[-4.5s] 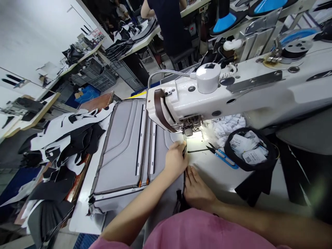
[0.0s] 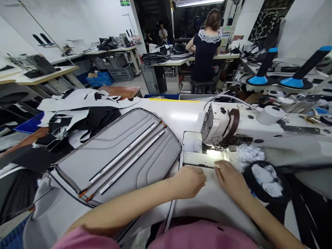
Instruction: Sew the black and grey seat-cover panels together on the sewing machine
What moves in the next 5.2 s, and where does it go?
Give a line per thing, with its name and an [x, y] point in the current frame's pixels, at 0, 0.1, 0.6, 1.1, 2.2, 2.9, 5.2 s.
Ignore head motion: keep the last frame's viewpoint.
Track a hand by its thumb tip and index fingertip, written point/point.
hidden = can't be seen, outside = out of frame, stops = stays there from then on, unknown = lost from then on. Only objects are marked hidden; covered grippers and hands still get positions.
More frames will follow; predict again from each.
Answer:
left hand: [202, 184]/[201, 183] [210, 185]/[211, 181] [219, 167]/[215, 157] [216, 165]/[217, 157] [209, 163]/[213, 157] [210, 162]/[214, 156] [231, 177]/[223, 176]
right hand: [220, 164]/[217, 161] [226, 158]/[223, 156] [230, 152]/[230, 153] [222, 156]/[224, 160] [222, 159]/[221, 154] [217, 156]/[218, 153] unknown

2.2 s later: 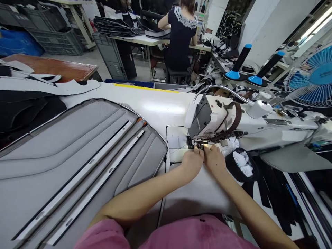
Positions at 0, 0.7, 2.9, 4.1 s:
empty metal bobbin: hidden [200, 149] hidden [293, 106]
left hand: [196, 159]/[199, 151] [198, 157]/[199, 150] [224, 171]/[216, 172] outside

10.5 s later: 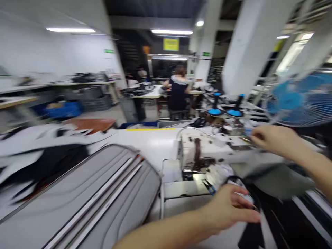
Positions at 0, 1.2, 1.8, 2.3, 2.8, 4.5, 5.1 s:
blue thread snips: [210, 187] [210, 187] [210, 187] [210, 187] [210, 187] [232, 178] [265, 144]
bobbin of black thread: hidden [240, 209] [252, 214] [250, 212] [254, 213] [288, 222] [306, 221]
left hand: [275, 226]/[259, 201] [254, 218]/[245, 209] [265, 225]/[251, 213] [264, 223]/[251, 212] [266, 225]/[254, 213] [315, 241]/[289, 223] [328, 235]/[300, 218]
right hand: [246, 135]/[250, 136] [263, 134]/[262, 137] [256, 134]/[255, 136] [265, 135]/[251, 134] [294, 126]/[287, 129] [235, 178]/[232, 175] [273, 150]/[266, 143]

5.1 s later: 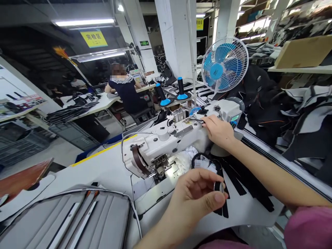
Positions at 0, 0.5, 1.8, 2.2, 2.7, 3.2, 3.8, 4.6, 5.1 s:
blue thread snips: [201, 121] [192, 197] hidden hidden [193, 199] stops
bobbin of black thread: [219, 187] hidden [160, 180] hidden hidden hidden hidden hidden hidden
left hand: [226, 197]/[220, 184] [166, 196]/[169, 197] [158, 190]/[160, 178] [159, 190]/[162, 181] [164, 191]/[168, 188] [143, 177]/[146, 177] [152, 182]/[151, 183] [151, 183]/[153, 186] [152, 186]/[153, 188]
right hand: [205, 125]/[202, 120] [198, 201]/[188, 195] [166, 178]/[168, 180] [171, 179]/[168, 177] [177, 193]/[174, 191] [163, 187]/[162, 181] [163, 187]/[162, 181] unknown

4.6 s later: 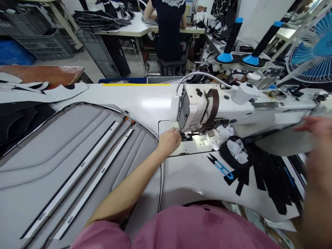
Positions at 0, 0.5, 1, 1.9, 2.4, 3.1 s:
blue thread snips: [222, 167] [222, 167] [218, 165] [213, 161] [195, 147] [208, 158]
left hand: [178, 136]/[177, 139] [178, 138]/[176, 141] [195, 160]/[189, 159] [192, 158]/[186, 159] [190, 153]/[188, 156] [156, 158]/[161, 153]

